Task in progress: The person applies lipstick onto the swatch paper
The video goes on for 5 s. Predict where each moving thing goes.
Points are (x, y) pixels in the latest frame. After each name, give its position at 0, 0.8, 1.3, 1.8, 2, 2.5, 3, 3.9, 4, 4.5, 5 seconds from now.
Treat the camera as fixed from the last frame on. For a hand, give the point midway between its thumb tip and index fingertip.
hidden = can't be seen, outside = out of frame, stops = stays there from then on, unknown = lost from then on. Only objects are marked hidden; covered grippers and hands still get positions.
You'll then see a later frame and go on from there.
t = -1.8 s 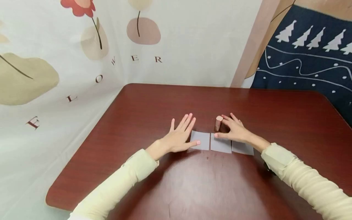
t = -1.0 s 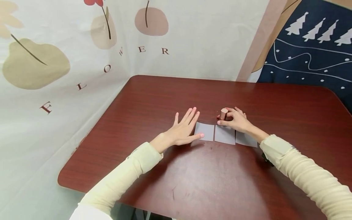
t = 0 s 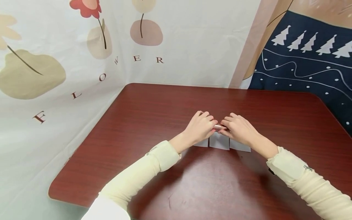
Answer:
rose-gold lipstick tube: (223, 128) (230, 119) (231, 119) (227, 121) (226, 121) (225, 121) (220, 124) (221, 117) stops
rose-gold lipstick cap: (216, 126) (190, 114) (193, 114) (199, 118) (200, 120) (200, 123) stops
left hand: (210, 128) (188, 116) (192, 118) (197, 120) (198, 122) (196, 117) (211, 122) (214, 114) stops
right hand: (217, 130) (225, 126) (226, 126) (221, 128) (219, 128) (220, 128) (219, 129) (218, 121) (217, 121) stops

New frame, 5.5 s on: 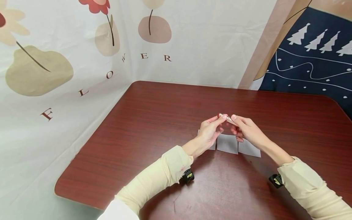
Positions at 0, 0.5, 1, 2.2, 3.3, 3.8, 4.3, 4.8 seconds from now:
rose-gold lipstick tube: (229, 119) (227, 119) (226, 119) (223, 130) (215, 130) stops
left hand: (222, 115) (221, 116) (220, 116) (192, 140) (198, 140) stops
right hand: (225, 121) (224, 123) (223, 123) (217, 132) (209, 130) stops

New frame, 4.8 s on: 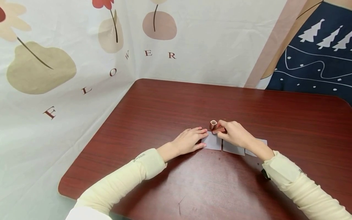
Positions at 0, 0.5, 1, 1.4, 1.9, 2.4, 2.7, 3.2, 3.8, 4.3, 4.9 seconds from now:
rose-gold lipstick tube: (219, 131) (220, 131) (220, 132) (220, 132) (220, 133) (220, 133) (220, 134) (220, 134) (220, 136) stops
right hand: (213, 131) (214, 132) (214, 133) (214, 133) (214, 134) (214, 135) (214, 136) (214, 137) (214, 138) stops

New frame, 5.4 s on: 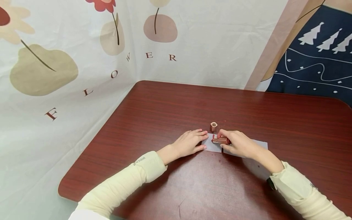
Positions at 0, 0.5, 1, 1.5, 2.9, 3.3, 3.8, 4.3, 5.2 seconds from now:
rose-gold lipstick tube: (221, 141) (221, 141) (221, 142) (220, 142) (220, 145) (220, 146) stops
right hand: (215, 143) (215, 143) (215, 144) (214, 145) (215, 148) stops

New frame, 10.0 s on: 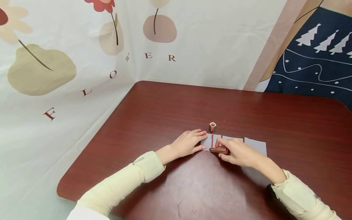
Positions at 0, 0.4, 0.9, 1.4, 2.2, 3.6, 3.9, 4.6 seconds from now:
rose-gold lipstick tube: (219, 150) (220, 152) (221, 152) (221, 152) (222, 150) (222, 150) (222, 151) (233, 141)
right hand: (214, 154) (215, 155) (215, 155) (216, 154) (216, 152) (217, 151) (217, 152) (225, 143)

